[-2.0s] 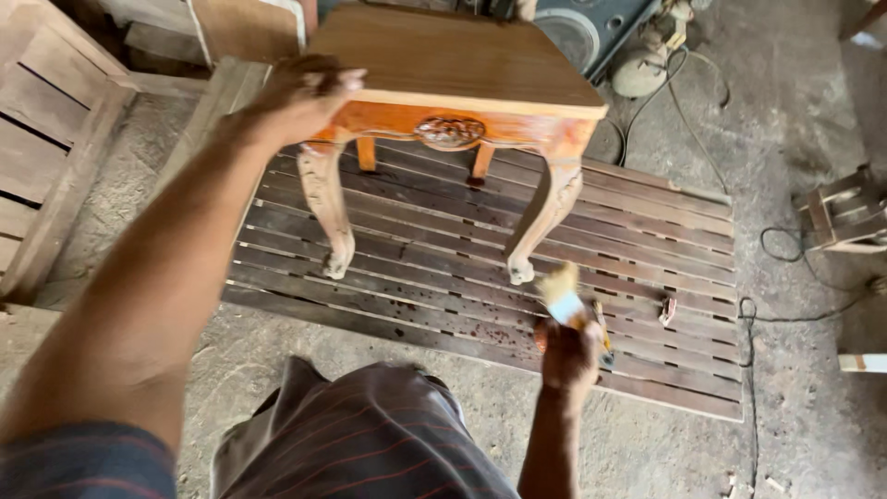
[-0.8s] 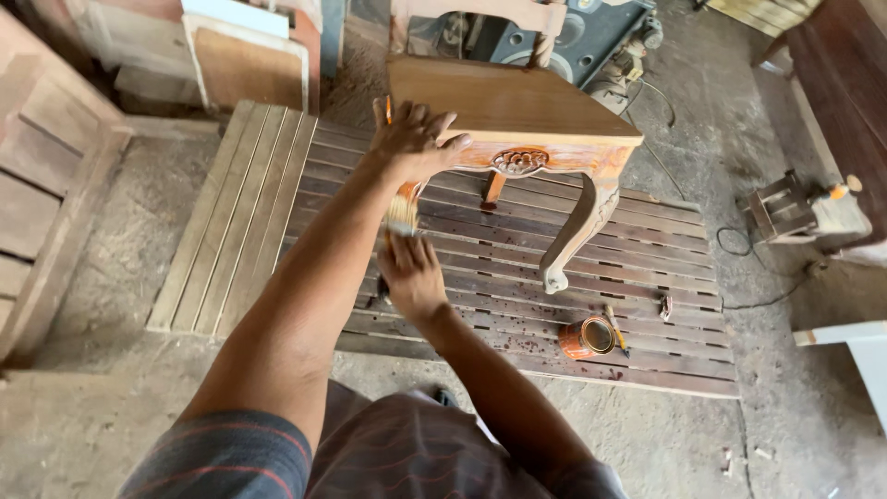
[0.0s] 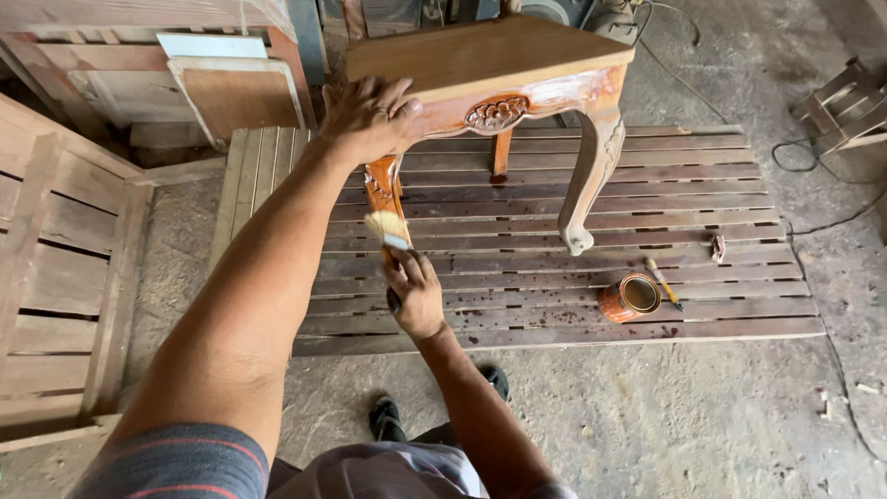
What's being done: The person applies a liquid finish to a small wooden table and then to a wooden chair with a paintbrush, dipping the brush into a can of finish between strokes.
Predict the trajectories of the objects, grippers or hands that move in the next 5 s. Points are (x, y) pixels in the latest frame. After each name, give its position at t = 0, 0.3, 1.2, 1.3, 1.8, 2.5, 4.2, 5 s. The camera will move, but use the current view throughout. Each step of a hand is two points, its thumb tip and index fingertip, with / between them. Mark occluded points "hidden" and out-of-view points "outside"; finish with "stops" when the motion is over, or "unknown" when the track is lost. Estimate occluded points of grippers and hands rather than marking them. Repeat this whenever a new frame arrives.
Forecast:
wide paintbrush with pale bristles: (395, 241) (406, 244) (414, 241) (413, 265) (420, 211) (427, 205) (465, 147) (496, 146)
left hand: (417, 106)/(403, 78) (426, 108)/(405, 73) (427, 114)/(405, 80) (430, 115)/(408, 76) (420, 123)/(395, 82) (416, 129)/(396, 111) (417, 112)/(394, 82) (418, 123)/(395, 94)
right hand: (395, 281)/(386, 265) (408, 287)/(398, 270) (416, 276)/(410, 260) (417, 285)/(411, 272) (444, 202)/(439, 202) (441, 205)/(437, 203) (468, 157)/(467, 155) (515, 155)/(501, 153)

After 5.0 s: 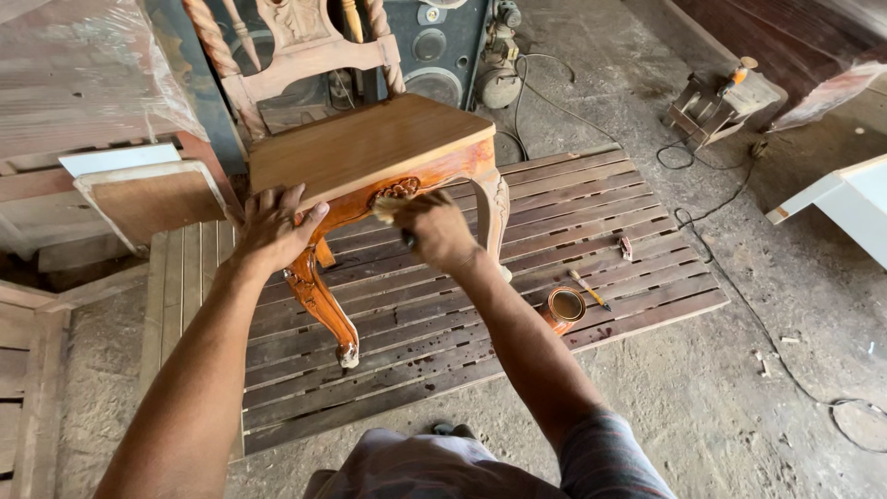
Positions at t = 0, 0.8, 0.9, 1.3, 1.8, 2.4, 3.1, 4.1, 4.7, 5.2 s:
carved wooden chair: (367, 150) (368, 155) (371, 159) (350, 142) (358, 141) (367, 139) (371, 139) (388, 151) (389, 161) (354, 173)
wide paintbrush with pale bristles: (395, 213) (449, 192) (379, 222) (398, 201) (384, 307) (349, 303) (368, 324) hidden (373, 340) (361, 341)
left hand: (324, 206)/(301, 184) (311, 196)/(303, 193) (313, 191)/(307, 202) (316, 185)/(280, 172) (315, 197)/(278, 173) (314, 192)/(276, 175) (311, 182)/(278, 174) (336, 191)/(304, 180) (324, 186)/(301, 178) (301, 185)/(277, 161)
right hand: (413, 218)/(400, 219) (458, 198)/(453, 195) (377, 239)/(374, 236) (404, 226)/(406, 230) (385, 309)/(383, 301) (362, 284)/(364, 285) (377, 303)/(375, 313) (363, 247)/(366, 248) (390, 328)/(389, 327) (372, 340)/(372, 343)

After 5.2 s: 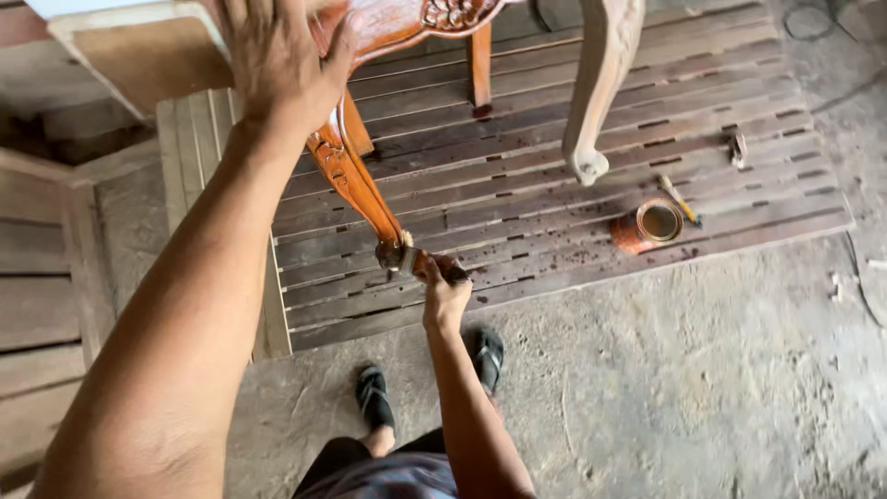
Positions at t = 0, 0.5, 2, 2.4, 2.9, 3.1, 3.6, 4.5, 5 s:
carved wooden chair: (423, 21) (382, 52) (418, 57) (431, 58) (433, 46) (427, 58) (443, 4) outside (401, 41)
wide paintbrush with pale bristles: (414, 262) (381, 294) (423, 272) (430, 262) (416, 266) (355, 312) (402, 298) (708, 235) (675, 224)
left hand: (338, 39)/outside (361, 40)/(344, 23) (372, 69)/outside (368, 88)/(324, 48) (379, 83)/(326, 48) (373, 85)/(323, 50) (343, 45)/(341, 42) (401, 84)/(329, 78) (367, 81)/(358, 80)
right hand: (428, 263)/(428, 266) (378, 326)/(367, 311) (429, 280)/(427, 285) (446, 272)/(448, 266) (432, 276)/(425, 276) (351, 348)/(349, 341) (395, 325)/(390, 310) (718, 231)/(721, 232) (674, 217)/(676, 223)

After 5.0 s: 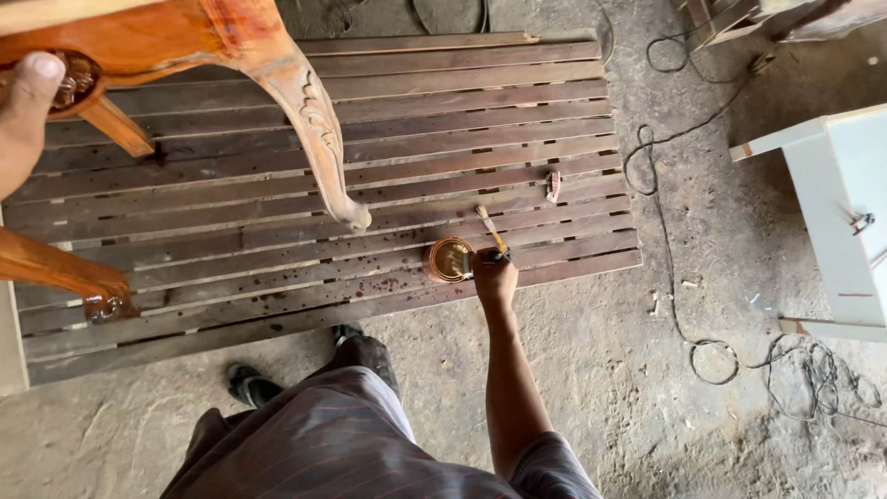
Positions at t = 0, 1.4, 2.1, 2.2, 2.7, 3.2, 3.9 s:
carved wooden chair: (125, 35) (107, 10) outside outside outside outside outside
wide paintbrush with pale bristles: (475, 259) (508, 296) (373, 189) (359, 164) (343, 139) (355, 160) (277, 138)
left hand: (60, 82)/(61, 74) (130, 87)/(28, 17) (119, 85)/outside (123, 89)/outside (137, 117)/outside (142, 132)/(47, 17) (138, 135)/(42, 24)
right hand: (474, 253)/(478, 257) (531, 309)/(528, 308) (381, 195)/(382, 189) (371, 167)/(372, 170) (355, 174)/(355, 163) (355, 153)/(358, 153) (288, 157)/(284, 143)

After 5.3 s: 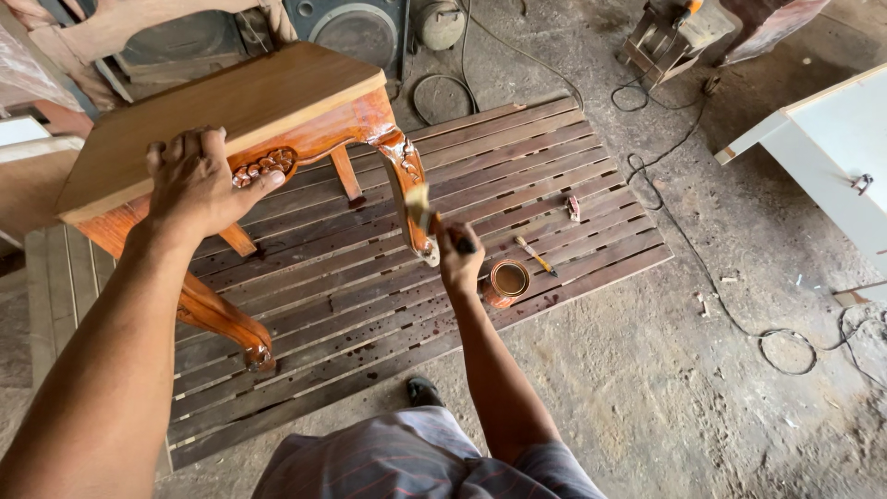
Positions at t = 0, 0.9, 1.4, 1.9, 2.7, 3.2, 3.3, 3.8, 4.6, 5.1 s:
carved wooden chair: (229, 111) (221, 113) (222, 111) (219, 125) (199, 115) (220, 112) (216, 107) (197, 105) stops
wide paintbrush with pale bristles: (428, 219) (453, 262) (449, 236) (459, 275) (440, 280) (434, 277) (420, 278) (384, 170) (373, 159) (408, 229)
left hand: (279, 181)/(217, 133) (274, 181)/(208, 133) (271, 181)/(207, 135) (269, 191)/(203, 143) (250, 181)/(181, 140) (274, 187)/(209, 148) (279, 185)/(213, 136) (285, 184)/(226, 119) (292, 178)/(238, 117) (289, 180)/(233, 122)
right hand: (445, 229)/(444, 229) (457, 278)/(457, 276) (453, 231)/(455, 233) (464, 262)/(459, 269) (444, 311)/(443, 307) (419, 303)/(417, 285) (404, 306)/(403, 292) (359, 218)/(363, 206) (345, 211)/(353, 195) (375, 274)/(388, 252)

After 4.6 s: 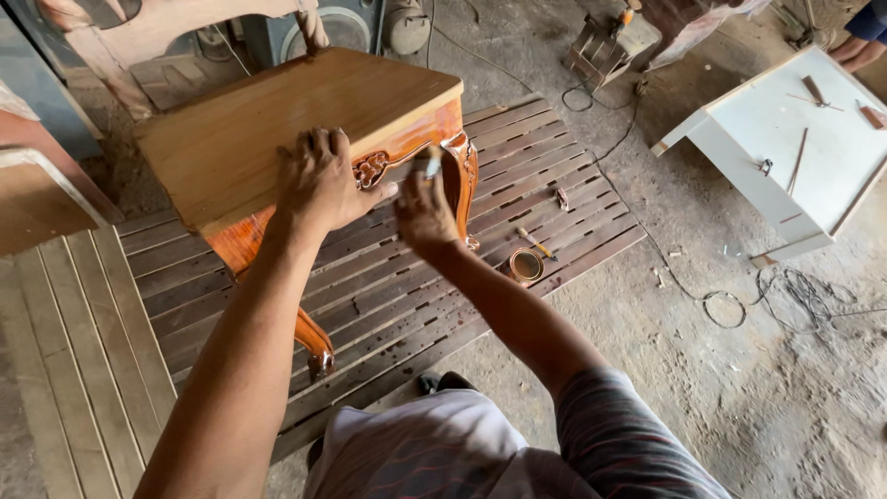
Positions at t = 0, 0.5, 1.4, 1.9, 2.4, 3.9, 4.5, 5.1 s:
carved wooden chair: (298, 118) (305, 122) (329, 125) (343, 131) (358, 126) (374, 257) (435, 333) (435, 333)
wide paintbrush with pale bristles: (431, 168) (452, 231) (457, 264) (505, 265) (487, 225) (488, 287) (736, 231) hidden
left hand: (391, 190)/(333, 134) (393, 193)/(333, 140) (390, 202)/(333, 147) (359, 186)/(332, 162) (348, 196)/(336, 170) (356, 372)/(345, 357) outside outside
right hand: (405, 219)/(411, 203) (423, 278)/(434, 256) (441, 310)/(446, 291) (518, 261)/(516, 260) (490, 212)/(486, 210) (480, 307)/(472, 300) (744, 249)/(732, 248) (802, 253)/(793, 247)

